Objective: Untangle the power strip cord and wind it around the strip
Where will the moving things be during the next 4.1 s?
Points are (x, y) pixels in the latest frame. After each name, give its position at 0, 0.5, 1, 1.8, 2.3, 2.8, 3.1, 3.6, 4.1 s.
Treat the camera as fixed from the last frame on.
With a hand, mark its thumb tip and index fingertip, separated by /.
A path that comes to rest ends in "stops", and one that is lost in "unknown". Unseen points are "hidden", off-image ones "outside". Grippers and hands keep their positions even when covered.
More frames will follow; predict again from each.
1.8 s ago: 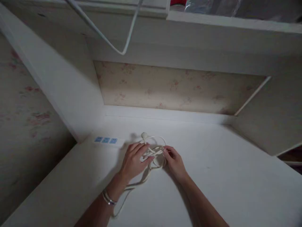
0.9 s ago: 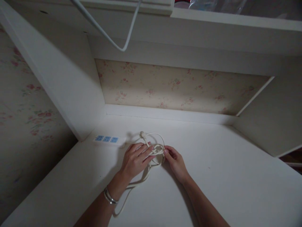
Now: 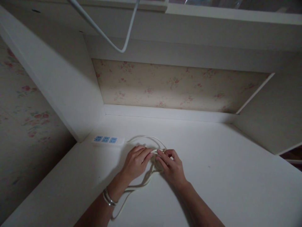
left hand: (150, 155)/(154, 151) (146, 150)/(149, 144) (145, 147)/(148, 146) (147, 149)/(150, 147) (146, 148)/(148, 144) (147, 149)/(149, 152) (147, 153)/(147, 146) (146, 156)/(148, 144) (149, 151)/(149, 145)
right hand: (160, 159)/(157, 151) (164, 154)/(161, 150) (167, 153)/(165, 156) (186, 142)/(182, 146) (181, 143)/(179, 146) (185, 143)/(184, 144) (184, 142)/(182, 143) (179, 143)/(178, 143) (173, 145)/(170, 145)

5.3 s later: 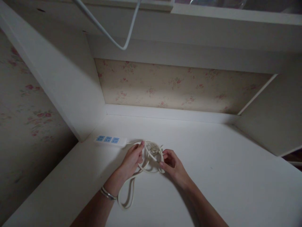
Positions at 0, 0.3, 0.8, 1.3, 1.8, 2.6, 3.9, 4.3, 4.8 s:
white power strip with cord: (150, 152) (151, 152) (150, 151) (152, 150) (153, 149) (152, 147) (154, 150) (157, 151) (154, 146)
left hand: (146, 142)/(142, 150) (147, 143)/(144, 149) (143, 145)/(144, 141) (149, 146)/(149, 152) (149, 149)/(151, 152) (149, 149)/(151, 147) (154, 162)/(160, 159) (163, 172)/(170, 171) (148, 149)/(146, 138)
right hand: (162, 163)/(164, 156) (167, 155)/(168, 154) (163, 162)/(163, 150) (170, 154)/(173, 152) (169, 155)/(167, 148) (167, 154)/(163, 151) (148, 188)/(152, 178) (150, 182)/(149, 175) (159, 167)/(151, 162)

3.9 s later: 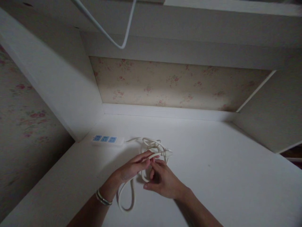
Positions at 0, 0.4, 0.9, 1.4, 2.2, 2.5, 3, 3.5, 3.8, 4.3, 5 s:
white power strip with cord: (151, 149) (154, 150) (151, 145) (151, 146) (151, 145) (154, 145) (154, 143) (154, 143) (154, 143) (154, 144) (157, 147)
left hand: (150, 161)/(157, 158) (159, 171)/(167, 169) (144, 148)/(143, 137) (142, 152)/(150, 148) (148, 153)/(149, 146) (154, 156)/(155, 152) (152, 153)/(153, 147) (149, 149)/(152, 149) (149, 149)/(152, 150) (149, 149)/(150, 150) (151, 151)/(154, 150)
right hand: (144, 188)/(149, 177) (146, 181)/(145, 174) (156, 166)/(148, 161) (172, 155)/(168, 152) (207, 142)/(206, 144) (196, 143)/(200, 147) (189, 145)/(194, 141) unknown

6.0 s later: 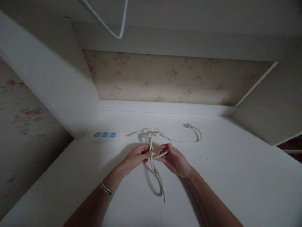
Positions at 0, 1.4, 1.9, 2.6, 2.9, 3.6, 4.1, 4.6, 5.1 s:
white power strip with cord: (151, 143) (143, 134) (144, 136) (151, 138) (153, 140) (171, 146) (172, 141) (174, 139) (168, 139)
left hand: (154, 152)/(154, 154) (140, 140)/(139, 138) (143, 142)/(140, 141) (143, 146)/(150, 144) (143, 151)/(151, 149) (145, 147)/(148, 138) (124, 142)/(135, 136) (116, 136)/(126, 129) (151, 136)/(155, 131)
right hand: (168, 143)/(160, 149) (164, 151)/(166, 154) (166, 149)/(167, 152) (148, 177)/(140, 170) (168, 145)/(168, 143) (188, 119)/(181, 122) (240, 124)/(232, 129) (243, 144)/(244, 147) (227, 149)/(218, 146)

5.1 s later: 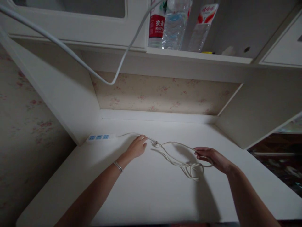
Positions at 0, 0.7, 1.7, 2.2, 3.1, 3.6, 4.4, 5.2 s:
white power strip with cord: (158, 146) (157, 149) (161, 155) (160, 154) (146, 152) (146, 152) (146, 151) (148, 151)
left hand: (144, 143)/(148, 139) (155, 156)/(154, 157) (161, 151)/(160, 146) (182, 171)/(181, 166) (145, 155)/(147, 152) stops
right hand: (199, 154)/(195, 151) (165, 142)/(167, 146) (209, 123)/(205, 129) (194, 113)/(193, 115) (197, 137)/(194, 137) (188, 141)/(183, 140) (158, 154)/(155, 154) (162, 151)/(157, 150)

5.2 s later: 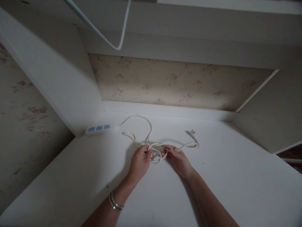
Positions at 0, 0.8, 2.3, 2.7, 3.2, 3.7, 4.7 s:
left hand: (150, 150)/(151, 149) (156, 157)/(154, 158) (156, 157)/(155, 151) (155, 155)/(154, 156) (155, 158)/(152, 154) (151, 147)/(155, 153) (150, 152)/(152, 149)
right hand: (170, 149)/(164, 147) (181, 140)/(170, 148) (177, 142)/(173, 139) (174, 143)/(173, 138) (180, 140)/(176, 140) (174, 142)/(171, 138) (179, 141)/(176, 140)

